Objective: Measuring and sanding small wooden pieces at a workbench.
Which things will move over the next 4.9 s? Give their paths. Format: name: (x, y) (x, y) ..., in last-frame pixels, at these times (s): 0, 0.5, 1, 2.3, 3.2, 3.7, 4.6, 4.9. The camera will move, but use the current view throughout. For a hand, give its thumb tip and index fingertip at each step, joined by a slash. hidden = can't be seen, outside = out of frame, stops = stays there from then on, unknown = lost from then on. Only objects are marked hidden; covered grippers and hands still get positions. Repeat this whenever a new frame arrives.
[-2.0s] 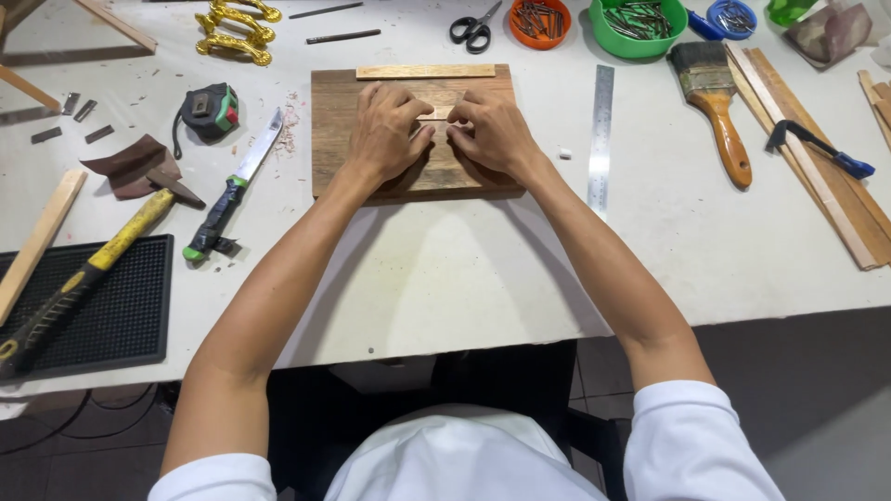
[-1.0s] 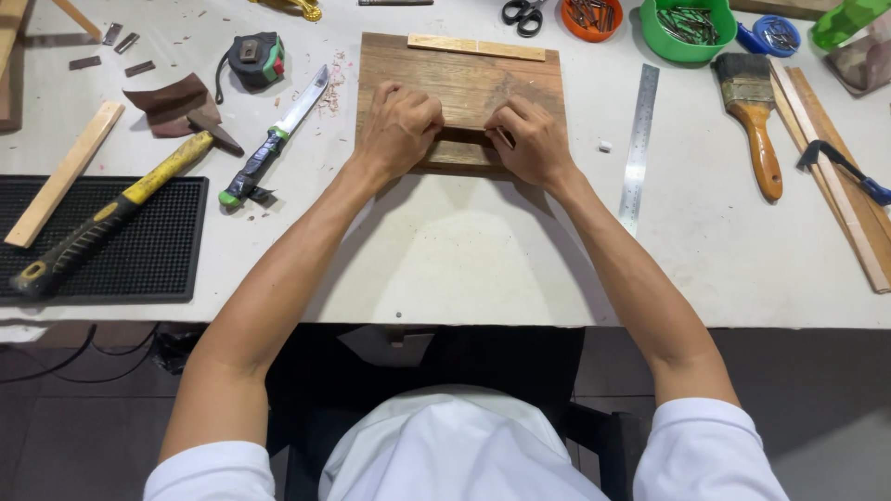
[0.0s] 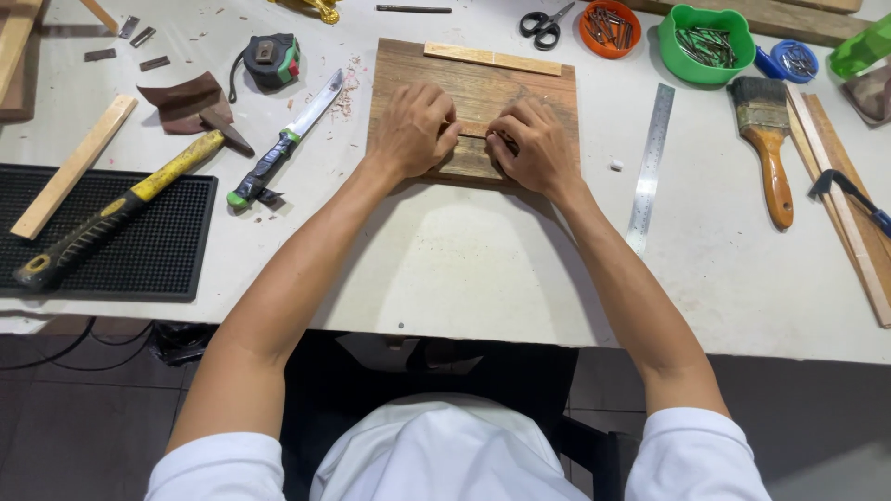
piece of brown sandpaper with pale backing: (185, 103) (185, 103) (166, 92) (171, 76) (427, 80) (447, 117) (444, 122) (436, 129)
left hand: (459, 124)/(445, 119) (395, 133)/(383, 116) (195, 143)/(177, 114) (102, 65)/(101, 60) (413, 110)/(428, 63) (437, 104)/(436, 105) (429, 125)/(453, 127) (423, 140)/(441, 134)
right hand: (492, 139)/(494, 133) (424, 126)/(434, 122) (228, 127)/(211, 104) (160, 70)/(118, 35) (444, 67)/(422, 54) (478, 122)/(472, 107) (494, 129)/(490, 114) (469, 134)/(464, 109)

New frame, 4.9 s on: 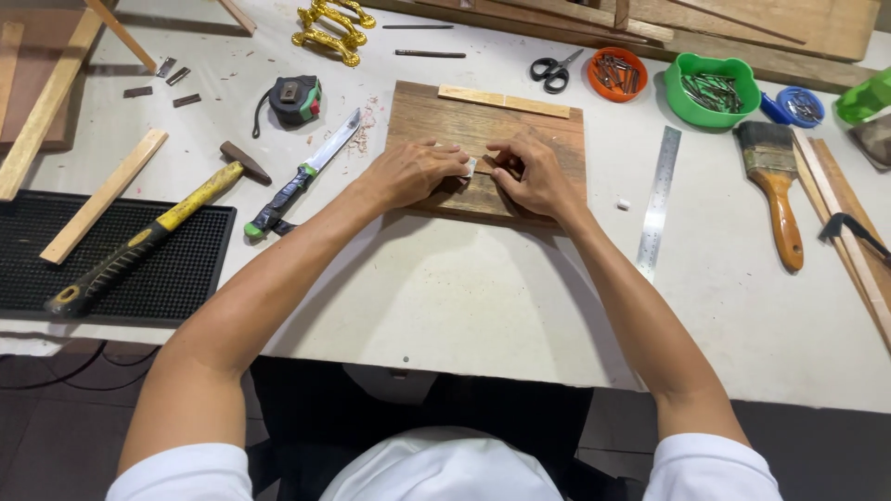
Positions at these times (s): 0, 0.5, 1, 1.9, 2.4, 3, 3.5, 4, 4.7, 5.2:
thin reddish-brown wooden strip: (484, 166) (504, 164) (496, 164) (487, 166) (489, 169) (489, 164) stops
piece of brown sandpaper with pale backing: (461, 164) (459, 162) (490, 160) (453, 158) (465, 158) (444, 148) (422, 150) (470, 147) (475, 152) (441, 149)
left hand: (449, 176)/(466, 170) (443, 167)/(464, 170) (475, 170)/(496, 169) (442, 172)/(459, 168) (462, 171)/(484, 164) (439, 165)/(463, 166) (413, 162)/(436, 159) (479, 169)/(484, 160) (484, 174)/(489, 166) (444, 165)/(457, 160)
right hand: (494, 171)/(490, 147) (522, 169)/(514, 145) (514, 172)/(500, 145) (509, 174)/(497, 164) (500, 172)/(498, 166) (499, 167)/(498, 163) (501, 168)/(498, 162) (501, 165)/(500, 162) (500, 167)/(503, 163) (496, 169)/(493, 161)

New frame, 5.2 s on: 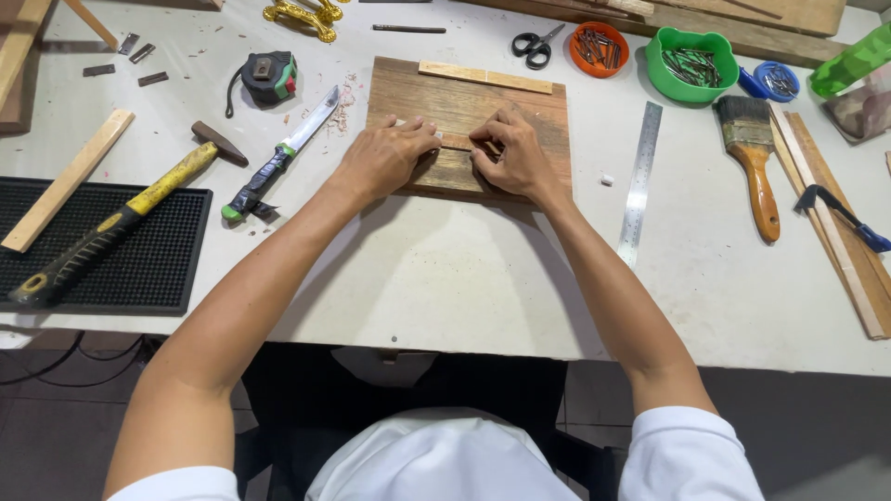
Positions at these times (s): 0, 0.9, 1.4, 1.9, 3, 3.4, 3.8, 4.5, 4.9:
piece of brown sandpaper with pale backing: (422, 131) (457, 128) (439, 132) (492, 135) (464, 132) (503, 136) (423, 129) (426, 123) (376, 123)
left hand: (425, 148)/(438, 142) (447, 144)/(475, 149) (423, 146)/(450, 153) (479, 150)/(501, 155) (456, 150)/(473, 153) (491, 147)/(512, 154) (413, 142)/(432, 146) (414, 140)/(440, 138) (361, 137)/(386, 134)
right hand: (478, 151)/(475, 142) (484, 149)/(486, 144) (527, 160)/(516, 148) (528, 156)/(535, 154) (532, 157)/(524, 152) (527, 155)/(528, 151) (513, 150)/(521, 152) (479, 136)/(467, 139) (461, 138)/(467, 144)

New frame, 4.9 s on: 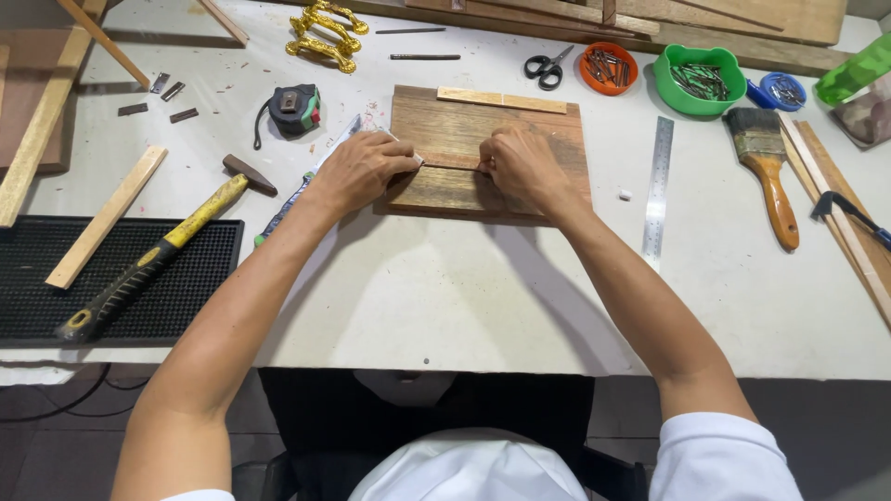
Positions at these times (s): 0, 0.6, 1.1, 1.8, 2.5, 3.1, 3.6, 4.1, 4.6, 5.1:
thin reddish-brown wooden strip: (477, 161) (485, 160) (496, 165) stops
piece of brown sandpaper with pale backing: (405, 150) (428, 146) (480, 150) (504, 155) (507, 155) (493, 154) (459, 152) (457, 153) (444, 156) (473, 114)
left hand: (391, 164)/(415, 161) (420, 167)/(442, 165) (479, 175)/(503, 168) (508, 183)/(515, 178) (509, 180)/(518, 182) (492, 175)/(502, 176) (457, 171)/(473, 176) (448, 176)/(468, 177) (436, 163)/(449, 157) (466, 125)/(484, 119)
right hand: (485, 162)/(491, 167) (502, 165)/(492, 161) (510, 172)/(510, 167) (561, 181)/(555, 176) (570, 175)/(569, 171) (556, 180)/(559, 179) (531, 173)/(533, 175) (517, 175)/(534, 178) (517, 171)/(531, 168) (516, 134)/(520, 116)

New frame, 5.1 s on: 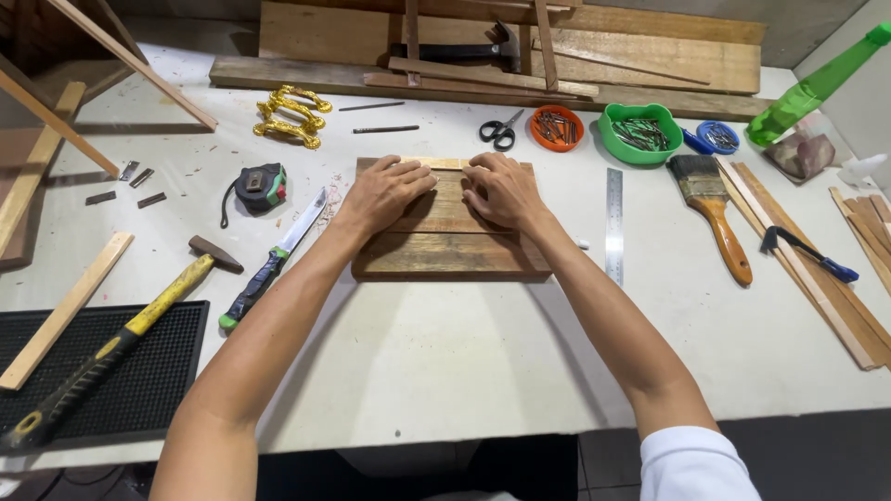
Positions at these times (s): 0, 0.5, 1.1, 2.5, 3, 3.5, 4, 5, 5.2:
piece of brown sandpaper with pale backing: (422, 174) (426, 165) (437, 159) (383, 220) (409, 206) (402, 214) (365, 216) (466, 207) (463, 208)
left hand: (416, 184)/(433, 177) (415, 177)/(439, 177) (429, 174)/(449, 177) (378, 240)/(398, 233) (418, 231)/(430, 221) (410, 239)/(423, 227) (364, 241)/(383, 230) (473, 231)/(484, 224) (470, 229)/(480, 227)
right hand: (464, 190)/(466, 173) (461, 189)/(464, 178) (460, 186)/(461, 176) (439, 231)/(441, 224) (443, 229)/(445, 222) (447, 227)/(445, 223) (446, 228)/(448, 227) (513, 246)/(500, 238) (517, 247)/(502, 238)

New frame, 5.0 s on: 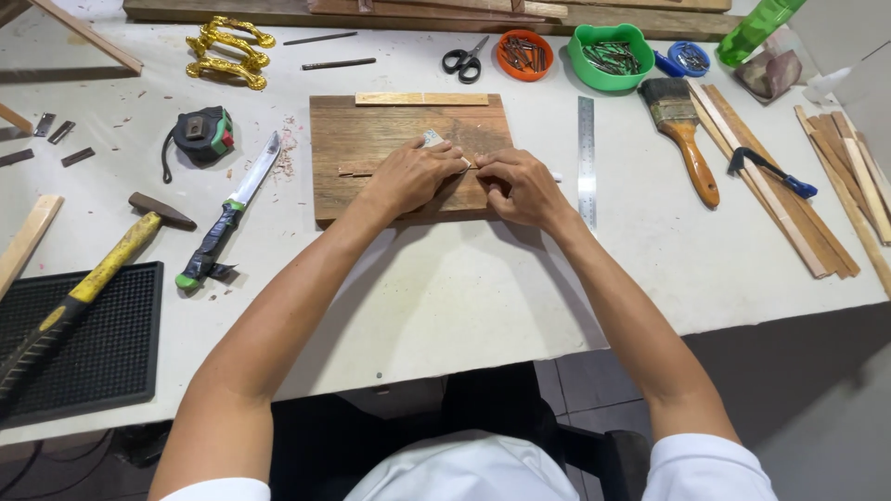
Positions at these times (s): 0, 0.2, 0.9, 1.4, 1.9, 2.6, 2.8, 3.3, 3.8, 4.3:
thin reddish-brown wooden strip: (415, 168) (417, 166) (417, 162) (425, 158) (436, 158) (414, 163) (411, 165) (420, 159) stops
piece of brown sandpaper with pale backing: (444, 147) (442, 148) (459, 145) (413, 149) (412, 146) (336, 153) (358, 146) (350, 147) (344, 150) (382, 136)
left hand: (453, 173)/(464, 165) (450, 171)/(460, 168) (467, 171)/(478, 163) (413, 171)/(433, 166) (414, 169)/(432, 161) (342, 181)/(360, 165) (375, 176)/(384, 160) (359, 174)/(375, 160) (350, 179)/(368, 163) (393, 166)/(406, 152)
right hand: (495, 186)/(482, 179) (499, 187)/(483, 179) (500, 194)/(491, 176) (481, 183)/(479, 162) (463, 175)/(484, 170) (393, 169)/(398, 168) (393, 171)/(399, 170) (398, 163)/(405, 164) (415, 160)/(414, 161) (417, 162)/(409, 146)

